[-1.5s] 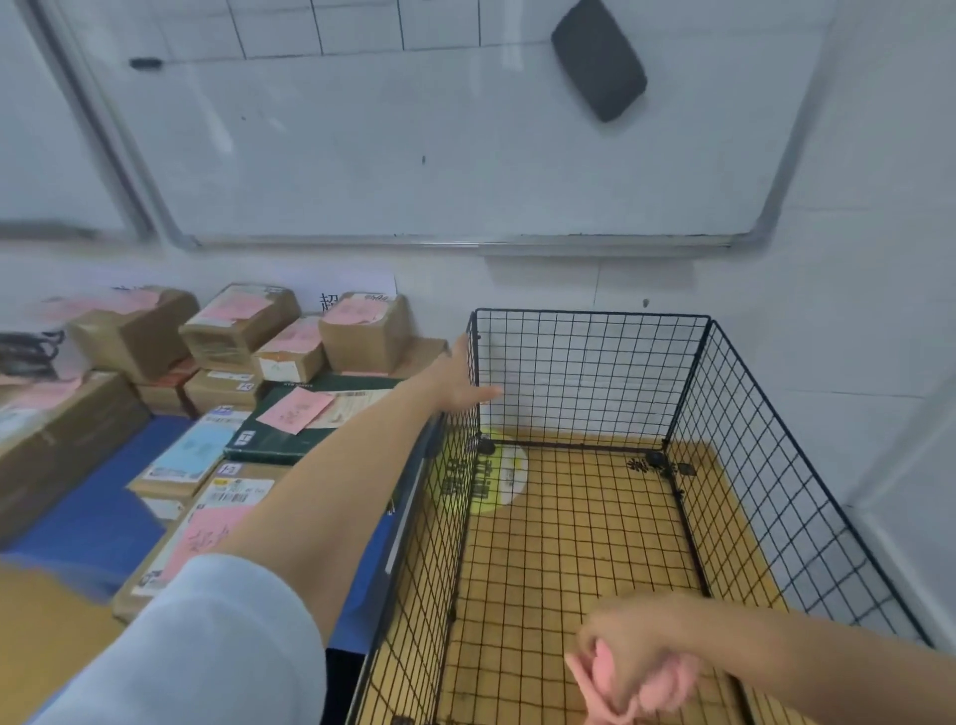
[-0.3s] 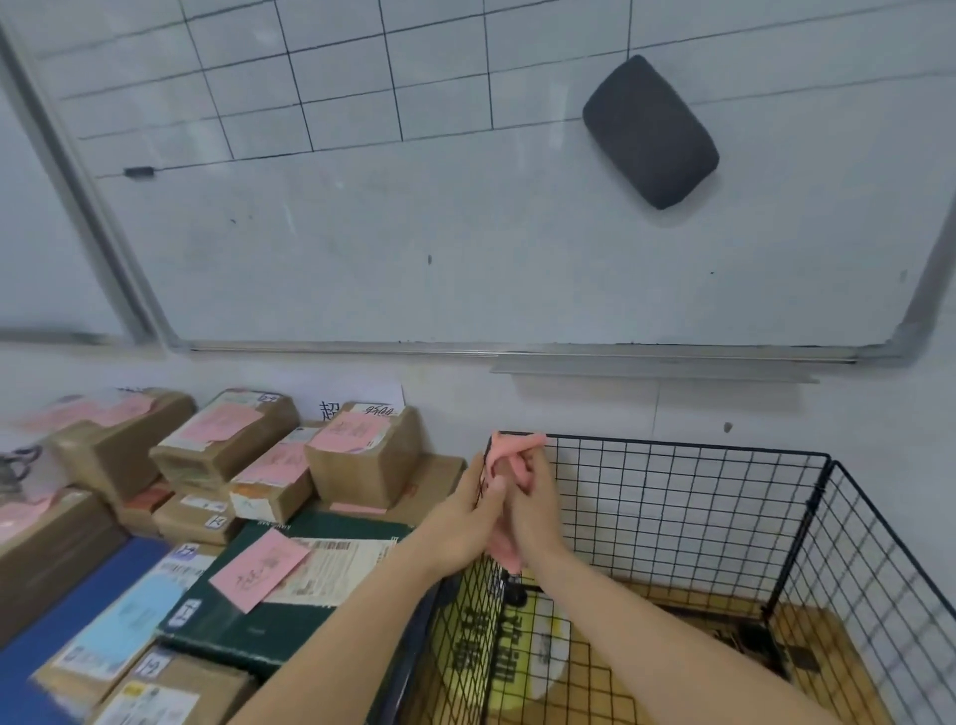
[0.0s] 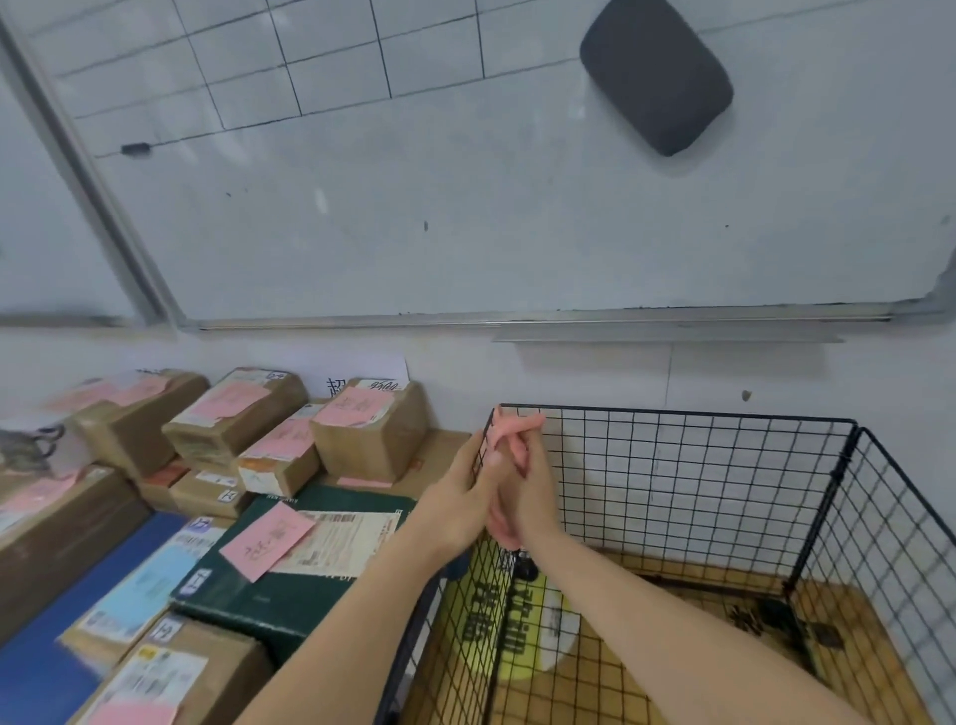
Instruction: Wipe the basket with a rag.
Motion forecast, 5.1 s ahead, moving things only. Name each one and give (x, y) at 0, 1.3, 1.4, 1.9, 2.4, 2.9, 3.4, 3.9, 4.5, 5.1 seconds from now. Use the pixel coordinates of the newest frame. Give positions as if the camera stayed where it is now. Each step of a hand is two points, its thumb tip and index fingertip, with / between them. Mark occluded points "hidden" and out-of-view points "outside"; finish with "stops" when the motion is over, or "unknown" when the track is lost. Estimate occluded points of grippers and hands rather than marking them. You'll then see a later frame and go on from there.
pink rag: (508, 466) (504, 517) (498, 525) (482, 580) (494, 662) (498, 652) (439, 713) outside outside outside
left hand: (502, 447)/(482, 420) (492, 439)/(502, 436) (489, 444)/(523, 450) (479, 498)/(496, 477) (461, 496)/(462, 474) (461, 491)/(464, 473) (449, 660)/(482, 658) outside/(418, 684) outside/(419, 715) outside/(403, 664)
right hand: (495, 433)/(498, 423) (508, 485)/(498, 466) (501, 489)/(490, 467) (482, 543)/(471, 528) (502, 634)/(509, 604) (504, 610)/(498, 587) (439, 657)/(443, 614) (429, 697)/(418, 670) outside outside/(478, 681)

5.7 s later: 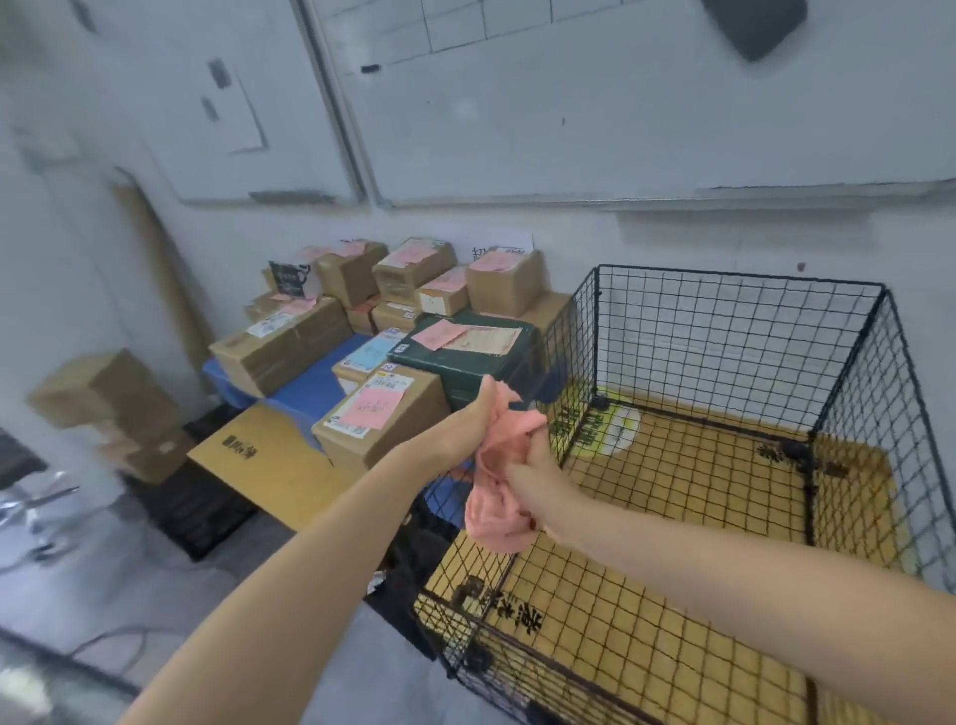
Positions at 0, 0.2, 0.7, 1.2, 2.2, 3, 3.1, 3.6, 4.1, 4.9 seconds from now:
pink rag: (500, 475) (497, 494) (488, 585) (492, 584) (466, 615) (502, 621) (507, 624) (522, 656) (470, 642) (518, 628)
left hand: (493, 372)/(517, 400) (491, 376)/(506, 425) (492, 382)/(480, 403) (485, 376)/(485, 408) (480, 375)/(496, 413) (485, 376)/(497, 415) stops
right hand: (476, 453)/(503, 416) (473, 477)/(491, 441) (480, 574)/(484, 580) (467, 571)/(471, 526) (442, 604)/(443, 597) (494, 598)/(492, 562) (492, 599)/(490, 567) (537, 673)/(492, 639) (467, 654)/(437, 621) (531, 626)/(495, 606)

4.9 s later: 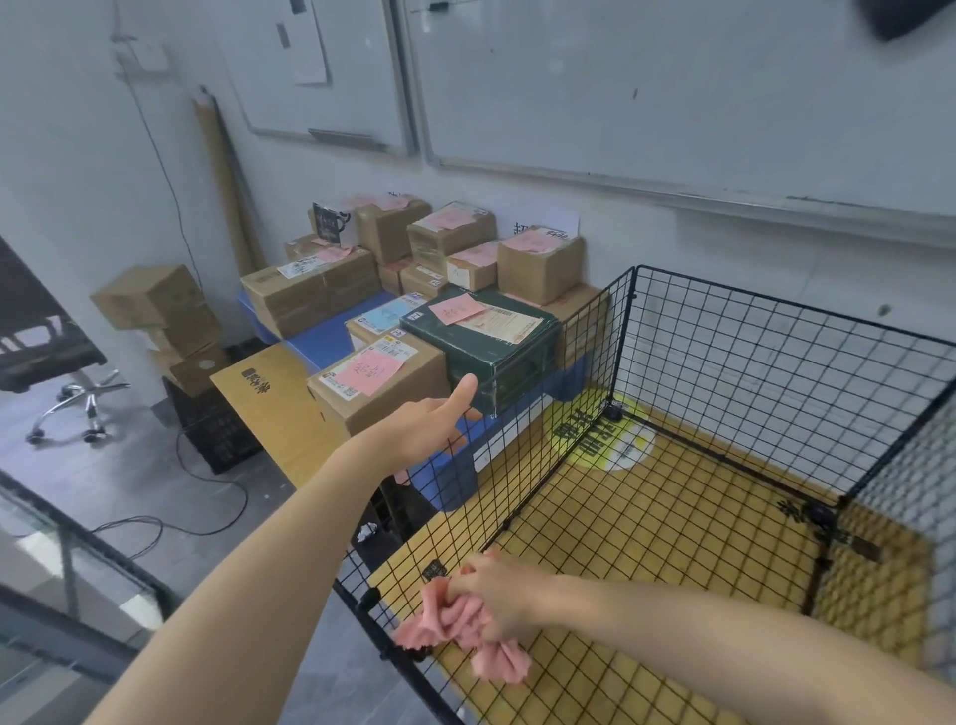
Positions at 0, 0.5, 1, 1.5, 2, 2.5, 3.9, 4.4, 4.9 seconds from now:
pink rag: (460, 628) (482, 647) (489, 642) (485, 648) (489, 646) (490, 644) (573, 508) (695, 493) (825, 482)
left hand: (472, 371)/(485, 414) (474, 371)/(483, 415) (476, 373)/(481, 416) (475, 375)/(478, 417) (477, 378)/(475, 414) (478, 378)/(472, 413) (574, 299)/(568, 273) (700, 298)/(713, 262) (759, 305)/(775, 281)
right hand: (473, 630)/(443, 599) (491, 647)/(463, 617) (497, 643)/(461, 604) (497, 655)/(462, 615) (506, 646)/(466, 612) (504, 643)/(465, 612) (575, 515)/(575, 501) (694, 501)/(701, 490) (833, 496)/(817, 471)

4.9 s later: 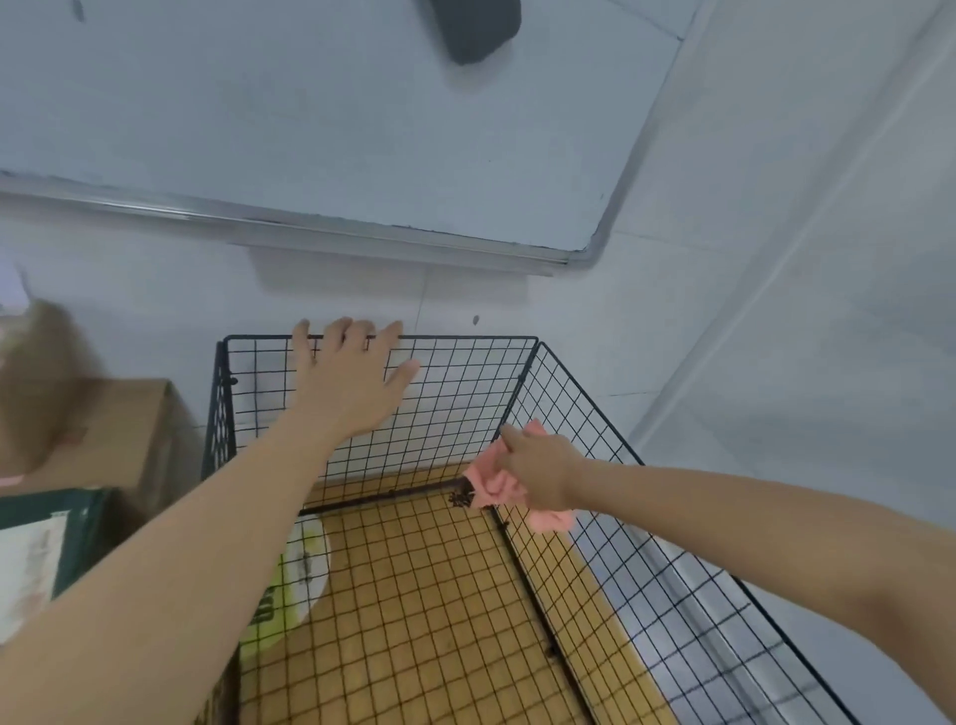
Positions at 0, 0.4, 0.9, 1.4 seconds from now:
pink rag: (508, 481) (496, 464) (494, 455) (512, 425)
left hand: (413, 353)/(400, 316) (418, 363)/(407, 315) (416, 365)/(406, 314) (422, 391)/(408, 315)
right hand: (522, 491)/(495, 474) (508, 470)/(484, 450) (503, 461)/(474, 432) (522, 428)/(495, 411)

